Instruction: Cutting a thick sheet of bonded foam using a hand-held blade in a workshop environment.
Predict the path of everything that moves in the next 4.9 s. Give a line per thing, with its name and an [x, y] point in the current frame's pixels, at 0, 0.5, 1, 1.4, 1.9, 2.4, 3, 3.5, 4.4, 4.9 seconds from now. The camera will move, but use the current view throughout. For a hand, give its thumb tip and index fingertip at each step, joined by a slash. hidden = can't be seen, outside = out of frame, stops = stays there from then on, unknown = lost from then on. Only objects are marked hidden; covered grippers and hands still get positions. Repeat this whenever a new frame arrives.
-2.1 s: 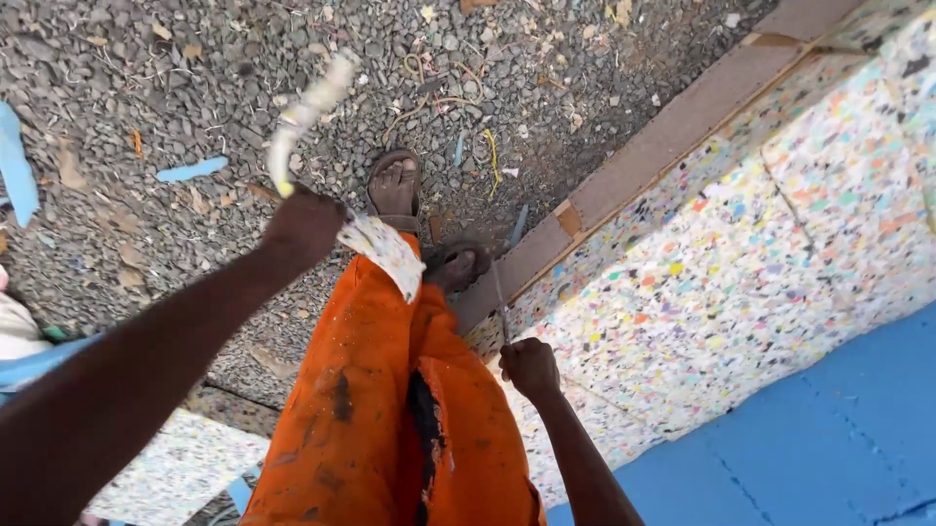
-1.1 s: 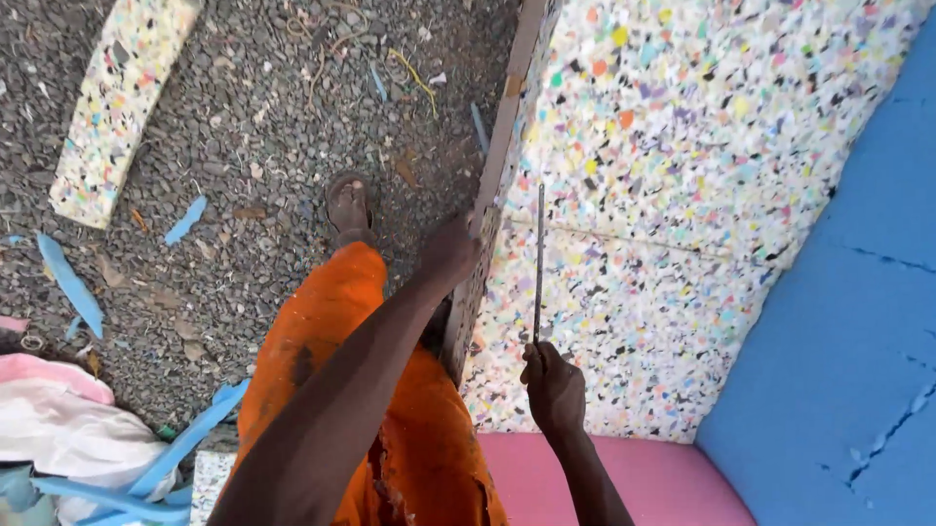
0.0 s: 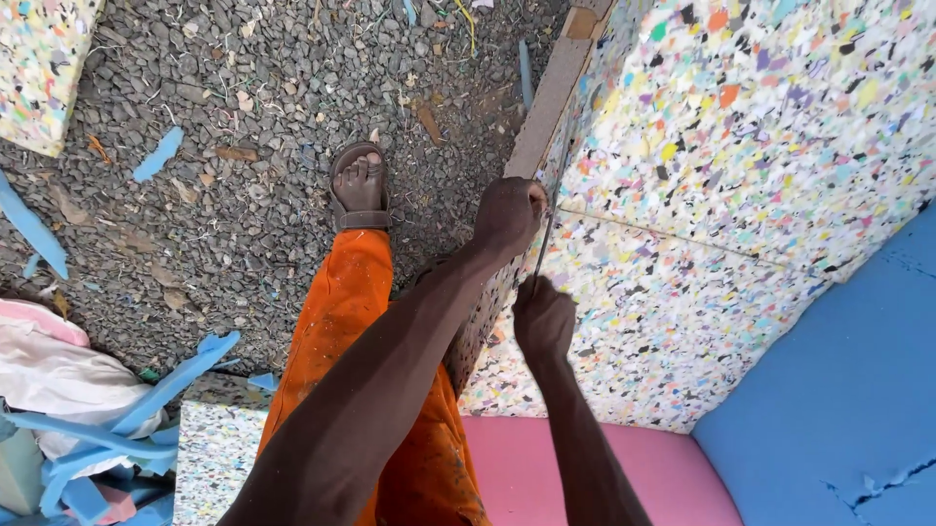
long knife blade: [550, 219] [549, 228] [545, 236] [548, 207] [543, 244] [530, 275] [527, 251] [538, 249] [520, 279] [533, 274]
left hand: [542, 203]/[545, 204] [540, 207]/[542, 210] [537, 214]/[536, 214] [543, 206]/[542, 198] [532, 206]/[535, 207] [526, 202]/[526, 206] [526, 219]/[526, 216] [532, 217]/[526, 217] [518, 214]/[519, 217] [550, 239]/[535, 261]
right hand: [517, 313]/[528, 297] [511, 325]/[525, 310] [513, 331]/[518, 332] [522, 287]/[536, 281] [514, 336]/[515, 350] [496, 380]/[504, 372] [508, 294]/[519, 298] [527, 277]/[538, 267] [501, 319]/[506, 320] [537, 307]/[535, 325]

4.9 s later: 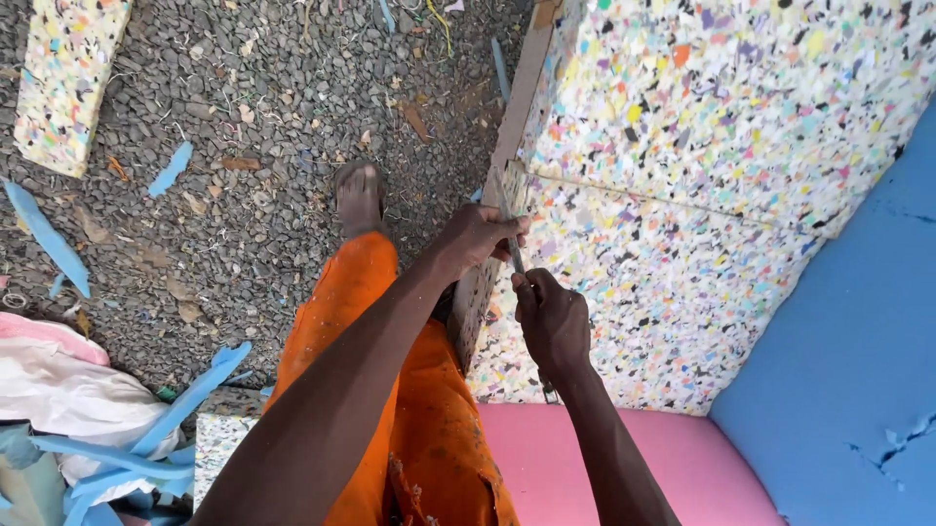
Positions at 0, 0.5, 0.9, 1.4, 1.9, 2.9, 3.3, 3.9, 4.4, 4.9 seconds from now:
long knife blade: [513, 245] [534, 174] [529, 167] [539, 185] [533, 179] [556, 196] [533, 178] [577, 228] [563, 223] [543, 204]
left hand: [528, 214]/[518, 240] [509, 183]/[503, 182] [530, 177]/[523, 196] [522, 159]/[528, 162] [527, 169]/[530, 169] [517, 172]/[525, 168] [517, 174]/[525, 172] [520, 187]/[525, 183] [512, 172]/[517, 173] [549, 186]/[532, 211]
right hand: [519, 276]/[520, 297] [557, 224]/[567, 246] [552, 195]/[571, 211] [579, 218]/[594, 223] [563, 213]/[581, 227] [585, 238]/[604, 252] [564, 217]/[580, 227] [616, 275]/[626, 271] [599, 275]/[599, 273] [554, 231]/[575, 250]

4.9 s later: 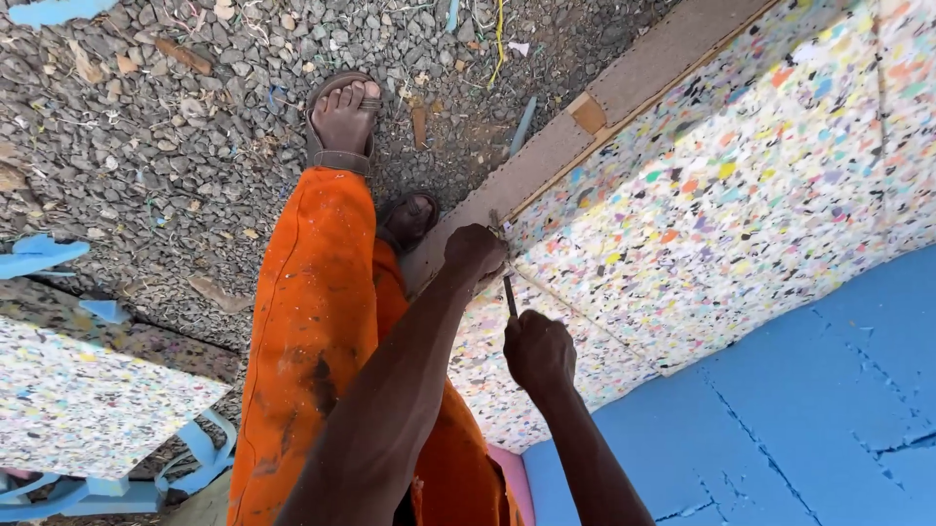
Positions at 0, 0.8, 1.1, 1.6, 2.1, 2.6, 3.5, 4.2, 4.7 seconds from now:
long knife blade: [507, 285] [497, 247] [502, 270] [501, 259] [503, 275] [495, 311] [484, 248] [501, 289] [501, 289]
speckled foam edge strip: [494, 266] [497, 259] [492, 257] [491, 257] [490, 263] [487, 263] [480, 261] [476, 248] [475, 248]
left hand: [509, 245]/[482, 255] [496, 237]/[487, 253] [467, 229]/[475, 241] [479, 234]/[477, 245] [471, 240]/[472, 250] [471, 240]/[468, 254] [472, 248]/[471, 268] [465, 244]/[468, 267] [461, 240]/[466, 266]
right hand: [507, 318]/[514, 337] [507, 286]/[517, 295] [514, 307]/[521, 320] [510, 294]/[519, 308] [511, 313]/[521, 327] [505, 362]/[521, 380] [492, 288]/[505, 302] [518, 348]/[524, 375] [513, 347]/[517, 370]

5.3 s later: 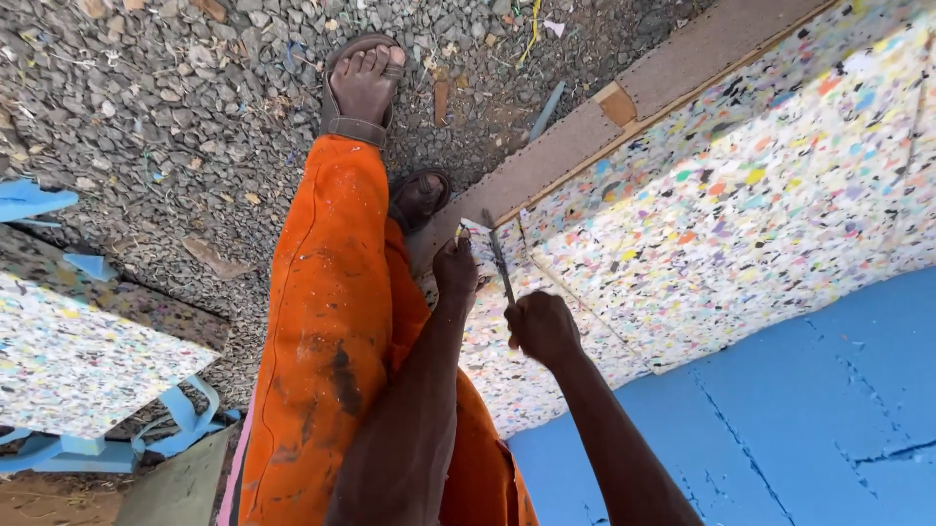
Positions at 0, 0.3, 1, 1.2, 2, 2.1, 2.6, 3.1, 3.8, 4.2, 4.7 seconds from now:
long knife blade: [500, 263] [504, 285] [497, 268] [496, 277] [490, 247] [482, 284] [478, 279] [491, 271] [497, 302] [500, 305] [493, 316]
speckled foam edge strip: [478, 244] [477, 245] [474, 244] [476, 244] [468, 252] [467, 263] [458, 254] [469, 246] [469, 249] [470, 257] [464, 267]
left hand: [466, 230]/[477, 259] [463, 234]/[474, 255] [457, 230]/[466, 242] [458, 227]/[464, 244] [458, 229]/[452, 243] [462, 232]/[452, 242] [455, 226]/[444, 221] [454, 219]/[449, 213] [468, 225]/[456, 241] [451, 228]/[453, 248] [444, 234]/[439, 248]
right hand: [503, 310]/[513, 335] [506, 340]/[512, 363] [498, 318]/[502, 343] [487, 333]/[484, 363] [456, 365]/[471, 349] [444, 377]/[460, 364] [443, 366]/[458, 364] [475, 335]/[480, 348] [495, 365]/[504, 394] [504, 357]/[510, 383] [489, 364]/[501, 391]

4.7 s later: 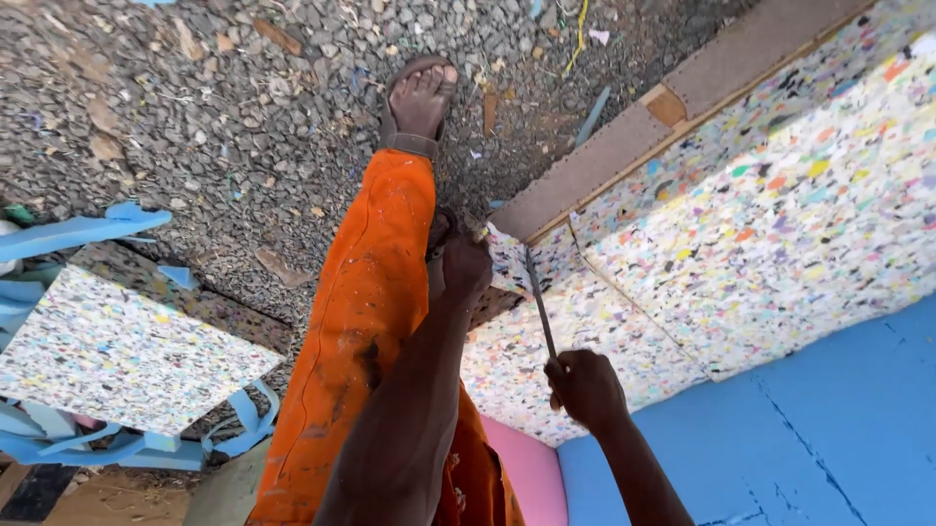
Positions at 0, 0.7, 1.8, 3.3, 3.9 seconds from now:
long knife blade: [540, 304] [524, 252] [506, 290] [498, 289] [528, 248]
speckled foam edge strip: [507, 260] [502, 247] [521, 210] [510, 213] [509, 214]
left hand: [487, 229]/[482, 242] [477, 222]/[475, 234] [527, 248]/[496, 214] [495, 232]/[484, 225] [488, 232]/[474, 240]
right hand: [538, 351]/[551, 378] [534, 301]/[545, 324] [483, 334]/[483, 345] [443, 354]/[455, 355] [489, 320]/[492, 323]

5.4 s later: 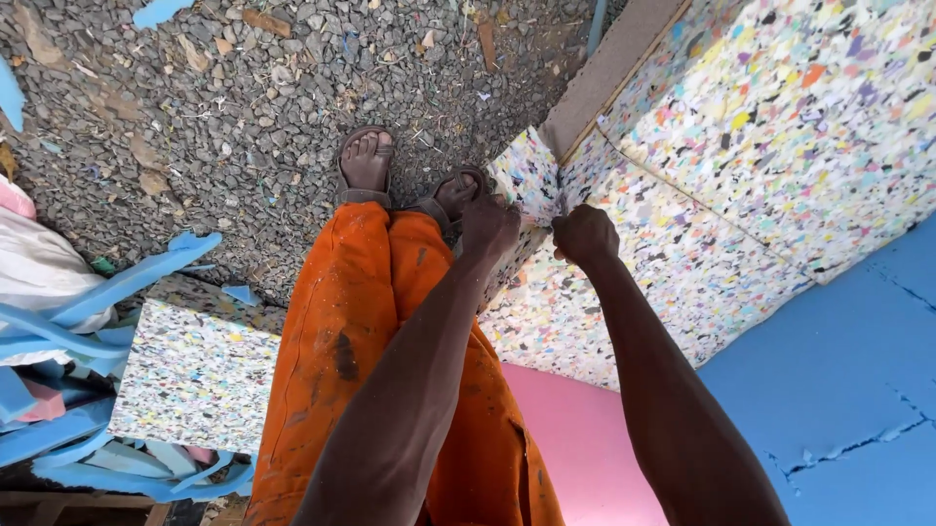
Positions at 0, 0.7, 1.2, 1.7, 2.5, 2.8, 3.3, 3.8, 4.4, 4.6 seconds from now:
long knife blade: [562, 190] [552, 239] [558, 186] [565, 202] [576, 238] [552, 186] [551, 197] [551, 202] [564, 246] [551, 215]
speckled foam edge strip: [526, 175] [545, 165] [536, 204] [527, 205] [523, 204] [525, 206] [524, 212] [519, 209] [508, 213] [508, 213]
left hand: [513, 208]/[507, 227] [543, 119]/[524, 81] [522, 188]/[493, 169] [505, 193]/[489, 185] [504, 185]/[486, 180] [500, 186]/[485, 182] [495, 187]/[482, 179] [486, 185]/[474, 181] [482, 188]/[465, 183] [478, 193]/[463, 189]
right hand: [551, 239]/[571, 249] [552, 293]/[547, 316] [575, 229]/[584, 248] [578, 250]/[592, 272] [597, 285]/[610, 313] [571, 231]/[588, 252] [566, 236]/[585, 258] [565, 245]/[585, 264] [580, 288]/[598, 312] [569, 260]/[584, 283]

